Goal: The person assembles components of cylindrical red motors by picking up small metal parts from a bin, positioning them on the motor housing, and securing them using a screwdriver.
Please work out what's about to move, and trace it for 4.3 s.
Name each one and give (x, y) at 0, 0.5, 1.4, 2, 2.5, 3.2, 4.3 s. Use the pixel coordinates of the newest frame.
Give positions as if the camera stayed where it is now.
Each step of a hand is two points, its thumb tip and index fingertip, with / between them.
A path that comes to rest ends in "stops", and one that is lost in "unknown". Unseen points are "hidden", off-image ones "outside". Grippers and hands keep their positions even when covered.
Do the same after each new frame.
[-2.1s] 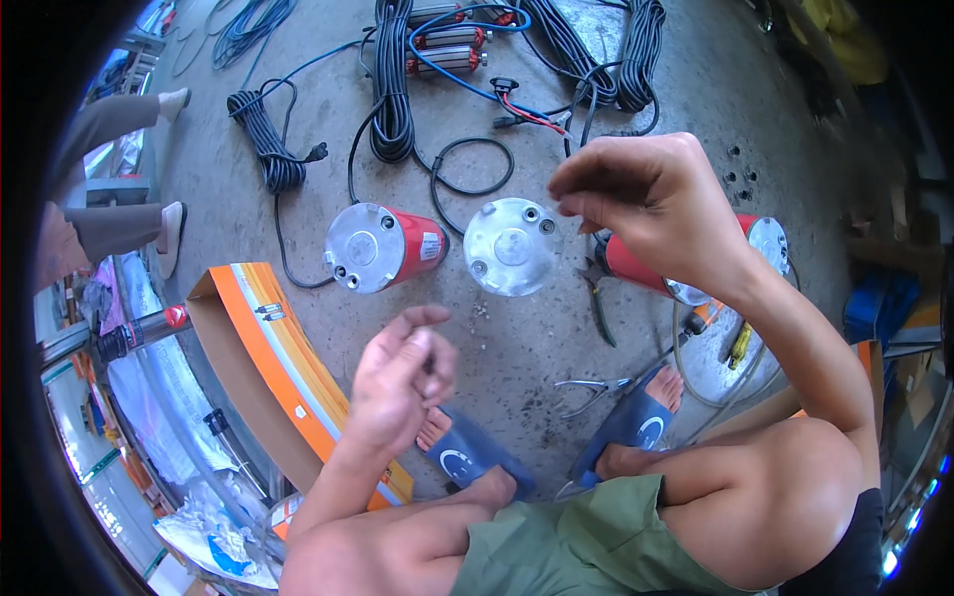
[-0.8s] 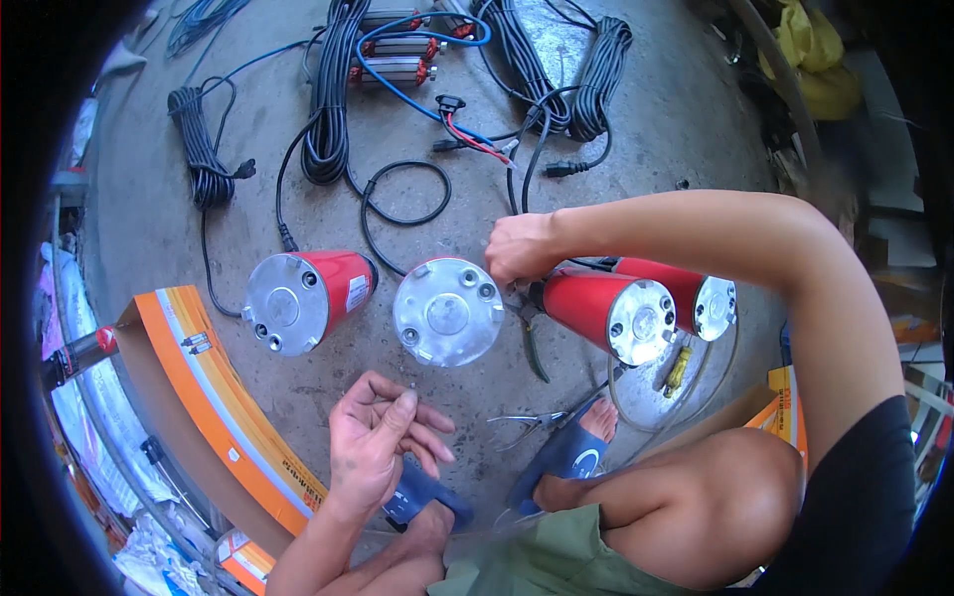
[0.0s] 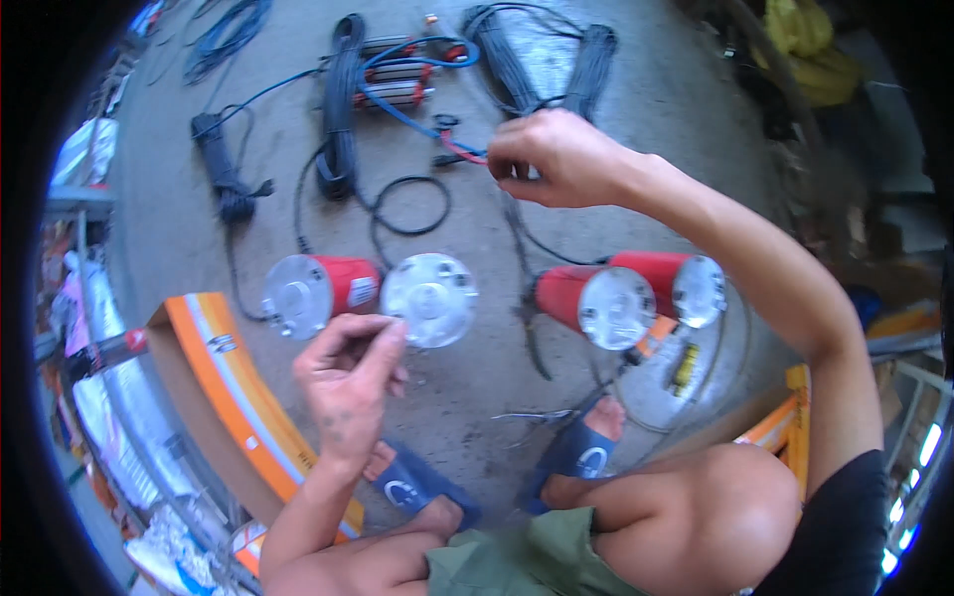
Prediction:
green-handled pliers: (529, 320) (529, 320) (529, 320) (529, 320) (529, 320) (529, 320) (684, 392)
small metal washers: (400, 320) (381, 318) (521, 380) (533, 381) (557, 334) (570, 317) hidden
left hand: (391, 329)/(390, 329) (374, 318)/(372, 326) (497, 342)/(547, 322) (542, 376)/(558, 341) (550, 338)/(548, 338) (565, 322)/(560, 318) (622, 375)/(563, 268)
right hand: (507, 192)/(507, 179) (649, 311)/(655, 299) (548, 395)/(537, 369) (642, 346)/(649, 327) (711, 292)/(714, 284) (675, 300)/(679, 285) (684, 422)/(697, 398)

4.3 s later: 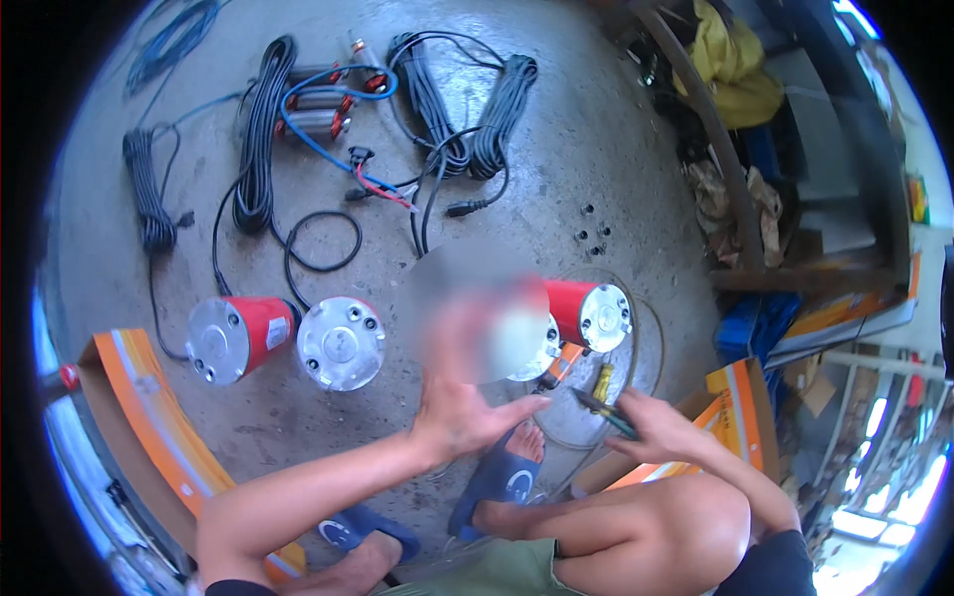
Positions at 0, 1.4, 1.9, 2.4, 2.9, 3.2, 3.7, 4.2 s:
green-handled pliers: (605, 413) (537, 319) (536, 352) (545, 385) (559, 393) (567, 398) (536, 319) (544, 323)
left hand: (543, 401)/(482, 302) (571, 360)/(535, 295) stops
right hand: (608, 440)/(619, 417) (635, 304)/(606, 288) (649, 379)/(630, 353) (612, 455)/(624, 421) (641, 388)/(629, 356) (636, 433)/(634, 385) (621, 297)/(600, 280) (635, 322)/(613, 301)

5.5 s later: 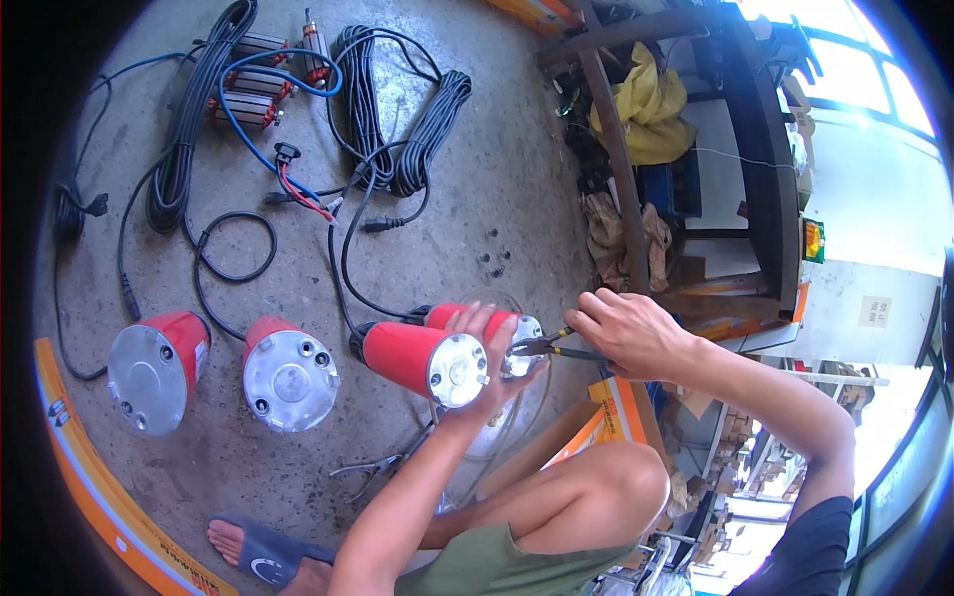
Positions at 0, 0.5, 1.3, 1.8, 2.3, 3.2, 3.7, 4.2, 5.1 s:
green-handled pliers: (555, 347) (545, 379) (544, 382) (546, 343) (549, 378) (583, 351) (576, 354) (577, 365) (364, 353)
left hand: (540, 365)/(514, 318) (539, 367)/(515, 317) (540, 366)/(518, 319) (537, 364)/(516, 315) (536, 364)/(517, 317) (521, 347)/(507, 308) (536, 364)/(502, 311) (532, 360)/(505, 313) (318, 480)/(251, 399)
right hand: (606, 345)/(577, 318) (590, 417)/(582, 400) (576, 412)/(570, 401) (591, 409)/(589, 383) (600, 377)/(591, 356) (624, 386)/(609, 341) (608, 372)/(603, 360) (601, 400)/(598, 387) (487, 345)/(417, 305)

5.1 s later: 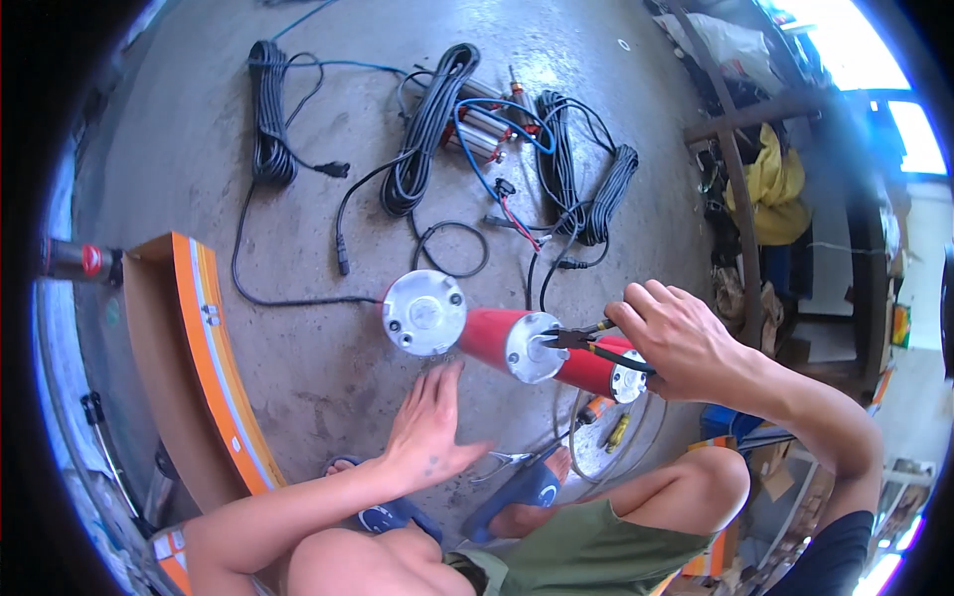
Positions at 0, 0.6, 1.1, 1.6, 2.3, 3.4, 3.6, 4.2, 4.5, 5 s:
green-handled pliers: (586, 341) (549, 341) (567, 383) (551, 388) (537, 382) (523, 390) stops
left hand: (486, 441)/(451, 364) (564, 380)/(526, 301) (568, 381)/(532, 309) (572, 384)/(540, 313) (568, 378)/(535, 310) (382, 384)/(382, 371) (405, 362)/(405, 351) (408, 357)/(406, 348) (406, 354)/(400, 347) (365, 349)/(360, 352)
right hand: (657, 357)/(625, 318) (619, 345)/(598, 332) (639, 417)/(617, 393) (593, 437)/(593, 425) (569, 456)/(567, 437) (462, 396)/(462, 380) (444, 372)/(447, 367) (454, 397)/(458, 389) (561, 363)/(564, 350) (561, 338)/(558, 328)

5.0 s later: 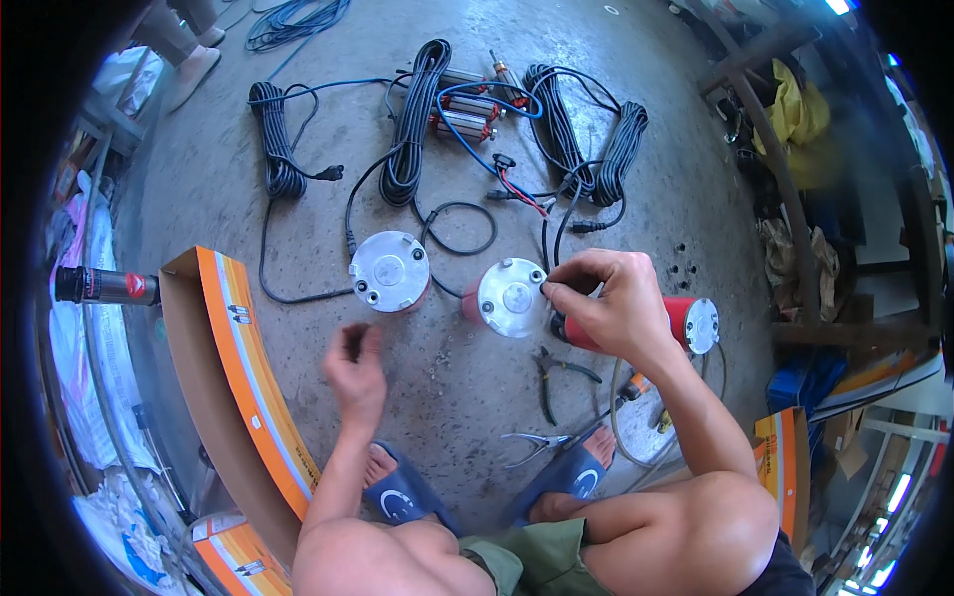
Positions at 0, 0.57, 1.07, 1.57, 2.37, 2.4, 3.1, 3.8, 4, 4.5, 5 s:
left hand: (378, 327)/(375, 331) (364, 268)/(359, 274) (371, 280)/(363, 286) (349, 295)/(349, 298) (450, 340)/(444, 334) (450, 339)/(444, 333) (481, 303)/(473, 302) (439, 353)/(441, 346) (433, 355)/(434, 348) stops
right hand: (556, 290)/(554, 280) (478, 256)/(481, 247) (459, 277)/(439, 261) (488, 401)/(478, 383) (478, 349)/(483, 343) (478, 348)/(482, 341) (477, 350)/(482, 341) (475, 370)/(474, 362) (526, 401)/(524, 388) (672, 337)/(675, 330) (673, 332)/(677, 326)

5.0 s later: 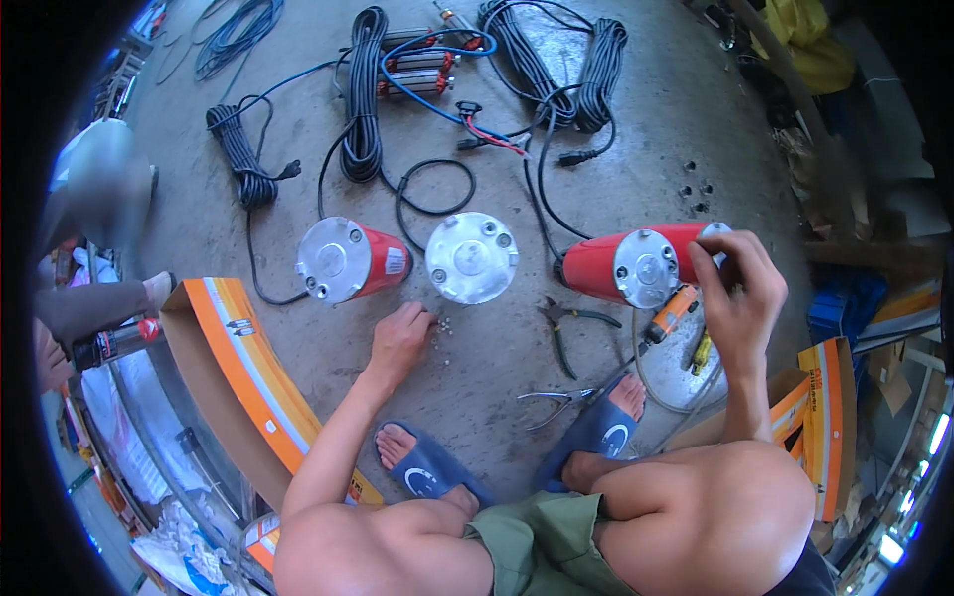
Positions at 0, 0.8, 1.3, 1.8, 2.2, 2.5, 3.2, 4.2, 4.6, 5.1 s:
left hand: (433, 328)/(431, 321) (406, 302)/(399, 294) (407, 296)/(403, 287) (409, 294)/(402, 286) (374, 339)/(369, 336) (444, 409)/(445, 404) (679, 260)/(676, 248) (414, 366)/(409, 354) (438, 345)/(437, 336) (309, 290)/(313, 286)
right hand: (685, 268)/(688, 261) (452, 332)/(452, 325) (646, 279)/(656, 272) (639, 274)/(641, 266) (447, 344)/(442, 337) (426, 348)/(426, 344) (636, 364)/(636, 356) (693, 340)/(704, 331) (455, 319)/(454, 309) (446, 363)/(444, 353)

